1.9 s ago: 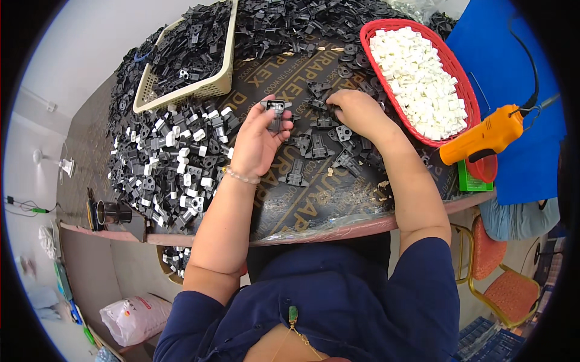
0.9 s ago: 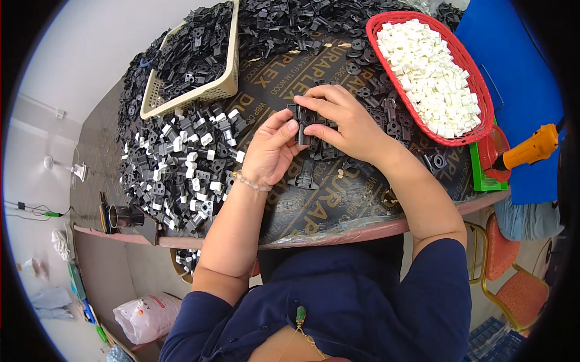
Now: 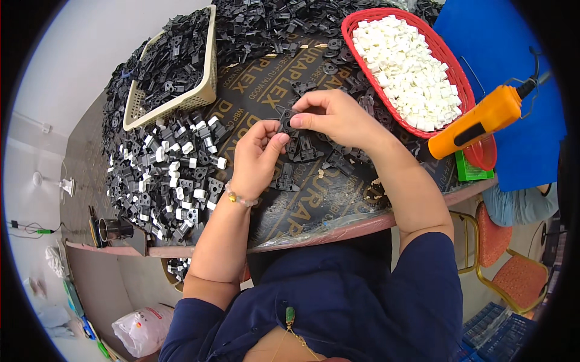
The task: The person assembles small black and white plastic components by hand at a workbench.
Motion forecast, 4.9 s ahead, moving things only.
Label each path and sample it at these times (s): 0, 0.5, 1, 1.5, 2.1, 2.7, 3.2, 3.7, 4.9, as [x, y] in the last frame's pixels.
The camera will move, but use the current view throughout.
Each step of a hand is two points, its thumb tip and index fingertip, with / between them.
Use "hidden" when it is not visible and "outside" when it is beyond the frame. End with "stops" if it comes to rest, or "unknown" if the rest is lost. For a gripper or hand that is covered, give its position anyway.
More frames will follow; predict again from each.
black plastic bracket half: [286, 122] [266, 114] [254, 120] [261, 126] hidden hidden hidden hidden hidden
black plastic bracket half: [289, 120] [266, 112] [253, 120] [260, 126] hidden hidden hidden hidden hidden
small white plastic cap: hidden hidden [288, 115] [287, 129] hidden hidden hidden hidden hidden
black plastic bracket half: hidden hidden hidden hidden hidden [287, 52] [258, 116] [268, 115] [279, 124]
black plastic bracket half: hidden hidden hidden hidden hidden hidden hidden [303, 112] [285, 122]
left hand: [283, 136]/[282, 128] [270, 128]/[265, 110] [261, 122]/[244, 107] [276, 132]/[248, 102] [222, 119]/[248, 105] [222, 115]/[238, 103] [267, 120]/[256, 111] [267, 122]/[265, 102] [290, 133]/[295, 113]
right hand: [298, 117]/[297, 111] [410, 82]/[411, 77] [288, 117]/[286, 105] [287, 136]/[282, 115] [174, 169]/[162, 123] [287, 62]/[291, 49] [323, 100]/[326, 89] [307, 114]/[303, 100] [293, 122]/[287, 102]

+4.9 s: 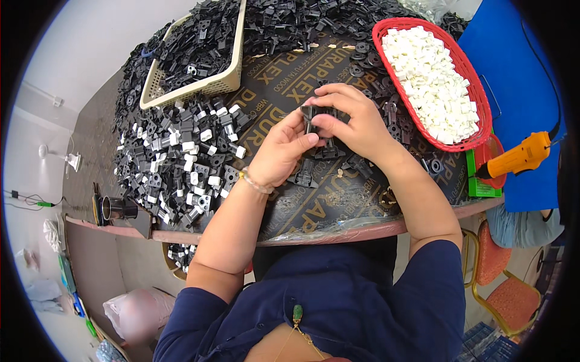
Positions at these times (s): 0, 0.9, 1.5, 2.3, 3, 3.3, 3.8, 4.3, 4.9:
black plastic bracket half: [306, 119] [296, 105] [287, 112] [302, 118] hidden hidden hidden hidden hidden
black plastic bracket half: [313, 118] [296, 104] [286, 112] [302, 118] hidden hidden hidden hidden hidden
small white plastic cap: hidden hidden [325, 109] [321, 130] [192, 143] hidden hidden hidden hidden
left hand: [317, 128]/[322, 109] [299, 122]/[296, 109] [296, 119]/[280, 99] [308, 128]/[298, 100] [242, 109]/[258, 103] [239, 105]/[258, 99] [312, 126]/[307, 98] [282, 108]/[275, 91] [279, 107]/[274, 96]
right hand: [320, 119]/[316, 98] [434, 102]/[442, 99] [329, 106]/[326, 97] [314, 140]/[305, 98] [192, 154]/[183, 113] [211, 119]/[209, 87] [316, 111]/[316, 87] [305, 55]/[311, 31] [355, 66]/[356, 66]

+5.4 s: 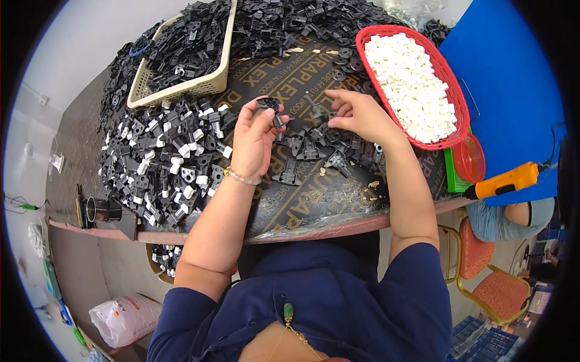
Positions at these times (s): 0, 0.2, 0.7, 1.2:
black plastic bracket half: [271, 110] [269, 109] [293, 122] [294, 124]
black plastic bracket half: hidden [353, 127] [310, 120] [305, 123]
left hand: [269, 111]/[266, 101] [267, 110]/[264, 101] [288, 122]/[292, 107] [292, 127]/[295, 115]
right hand: [334, 124]/[332, 104] [347, 133]/[354, 119] [316, 130]/[313, 119] [311, 131]/[311, 113]

